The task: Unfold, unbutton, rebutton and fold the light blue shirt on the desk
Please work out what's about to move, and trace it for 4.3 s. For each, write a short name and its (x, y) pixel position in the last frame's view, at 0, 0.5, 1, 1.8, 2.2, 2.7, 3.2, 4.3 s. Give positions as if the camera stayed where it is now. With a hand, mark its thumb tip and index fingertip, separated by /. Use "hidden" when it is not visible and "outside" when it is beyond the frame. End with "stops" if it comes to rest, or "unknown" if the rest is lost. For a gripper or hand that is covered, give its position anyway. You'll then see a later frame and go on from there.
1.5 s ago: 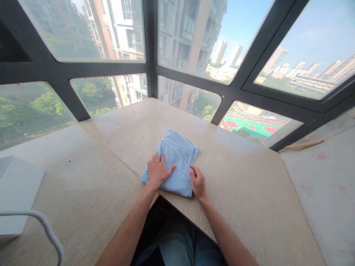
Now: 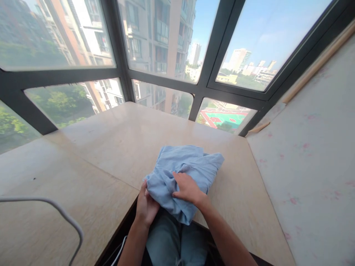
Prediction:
light blue shirt: (183, 176) (189, 157) (175, 170) (172, 180) (160, 149) (182, 165) (199, 177) (184, 174)
left hand: (148, 179)/(158, 177) (128, 169)/(131, 164) (138, 188)/(142, 186) (160, 223)/(158, 224) (142, 176)/(164, 181) unknown
right hand: (174, 191)/(171, 178) (238, 172)/(241, 172) (210, 184)/(210, 184) (160, 172)/(155, 166) (175, 109)/(173, 105) unknown

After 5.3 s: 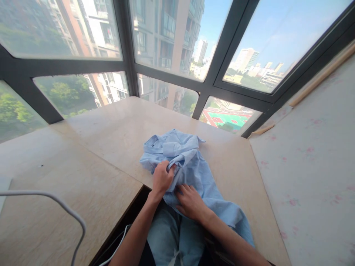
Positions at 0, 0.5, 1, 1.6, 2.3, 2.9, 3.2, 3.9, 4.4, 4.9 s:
light blue shirt: (187, 171) (190, 175) (190, 183) (188, 174) (186, 171) (185, 168) (184, 169) stops
left hand: (174, 165)/(171, 169) (148, 156)/(150, 161) (140, 138)/(140, 137) (194, 186)/(197, 182) (186, 178)/(180, 168) (186, 174)/(186, 166) (202, 191)/(200, 188) (194, 193)/(195, 193) (193, 190)/(194, 195) (197, 196)/(197, 192)
right hand: (176, 206)/(175, 195) (228, 163)/(223, 163) unknown

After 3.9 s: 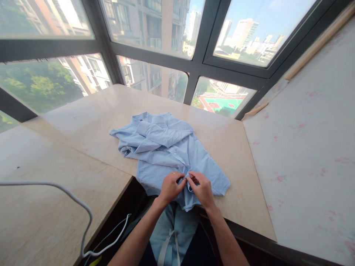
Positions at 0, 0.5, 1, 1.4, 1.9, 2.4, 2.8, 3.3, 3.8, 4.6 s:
left hand: (185, 179)/(186, 179) (184, 177)/(185, 181) (187, 182)/(187, 179) (185, 181)/(188, 181) (180, 181)/(183, 183) (181, 177)/(177, 180) (182, 175)/(181, 170) (184, 175)/(184, 172) (181, 175)/(182, 176) (179, 173)/(180, 175)
right hand: (188, 177)/(187, 173) (189, 177)/(187, 180) (191, 181)/(192, 185) (189, 180)/(189, 183) (195, 175)/(195, 177) (198, 178)/(197, 172) (188, 173)/(184, 174) (186, 172)/(184, 174) (185, 172)/(182, 172) (188, 171)/(183, 169)

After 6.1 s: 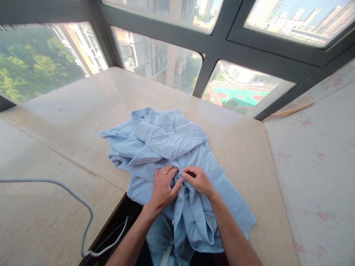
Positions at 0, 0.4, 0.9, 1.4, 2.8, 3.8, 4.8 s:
light blue shirt: (179, 164) (178, 165) (178, 166) (178, 167) (176, 168) (173, 166) (176, 173)
left hand: (179, 178)/(179, 171) (176, 174)/(180, 173) (175, 173)/(180, 173) (173, 173)/(179, 173) (162, 166)/(161, 160) (89, 166)/(49, 168) (174, 166)/(170, 159)
right hand: (183, 174)/(181, 175) (182, 173)/(180, 174) (182, 171)/(180, 171) (180, 170)/(179, 171) (189, 170)/(188, 174) (227, 152)/(233, 150) (174, 160)/(173, 163)

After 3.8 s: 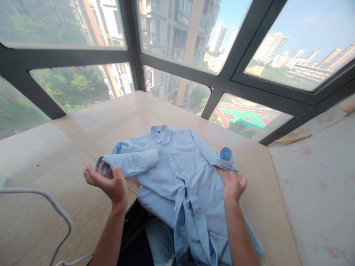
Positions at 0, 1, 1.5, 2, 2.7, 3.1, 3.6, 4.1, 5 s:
light blue shirt: (182, 177) (183, 185) (184, 185) (184, 186) (184, 186) (183, 185) (184, 183) (187, 186) (187, 188)
left hand: (116, 168)/(90, 165) (182, 178)/(179, 172) (179, 177)/(182, 176) (177, 176)/(182, 175) (176, 177)/(182, 177) (174, 173)/(176, 174) (180, 173)/(175, 177) (181, 176)/(179, 168) (181, 178)/(184, 176)
right hand: (232, 171)/(237, 170) (183, 172)/(181, 175) (184, 174)/(182, 178) (183, 174)/(181, 176) (182, 173)/(180, 176) (186, 170)/(186, 173) (194, 175)/(195, 179) (198, 191)/(201, 195) (185, 176)/(183, 177)

